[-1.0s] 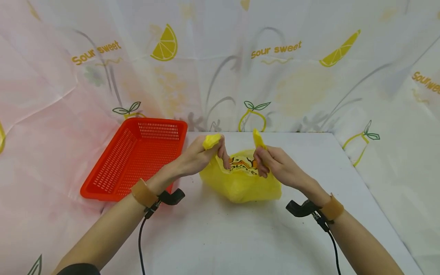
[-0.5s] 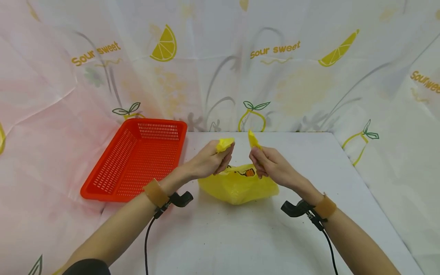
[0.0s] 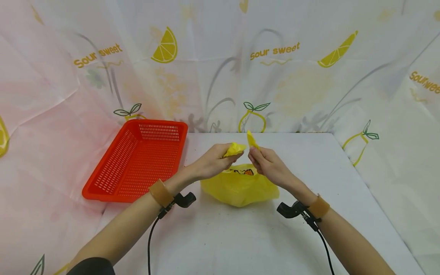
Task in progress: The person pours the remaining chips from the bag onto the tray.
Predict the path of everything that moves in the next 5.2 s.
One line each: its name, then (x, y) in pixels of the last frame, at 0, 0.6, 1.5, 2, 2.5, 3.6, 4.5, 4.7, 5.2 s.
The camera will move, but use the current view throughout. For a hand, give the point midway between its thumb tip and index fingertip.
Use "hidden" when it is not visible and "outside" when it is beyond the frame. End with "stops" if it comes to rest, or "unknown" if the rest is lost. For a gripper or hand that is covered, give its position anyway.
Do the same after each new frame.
left hand: (237, 158) (242, 157) (244, 149) (245, 155) (245, 158) (238, 171) (237, 172) (237, 171) (232, 163)
right hand: (248, 157) (242, 155) (234, 160) (237, 157) (244, 162) (245, 157) (243, 156) (246, 155) (242, 164)

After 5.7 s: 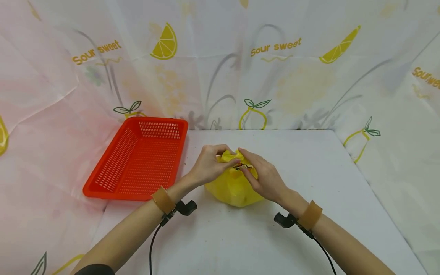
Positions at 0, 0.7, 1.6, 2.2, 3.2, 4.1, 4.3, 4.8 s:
right hand: (237, 162) (239, 162) (240, 164) (239, 174) (241, 167) (240, 166) (243, 167) (247, 168)

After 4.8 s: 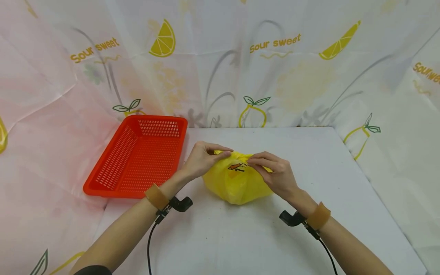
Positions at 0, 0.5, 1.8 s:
left hand: (227, 154) (217, 152) (206, 152)
right hand: (247, 166) (259, 165) (289, 170)

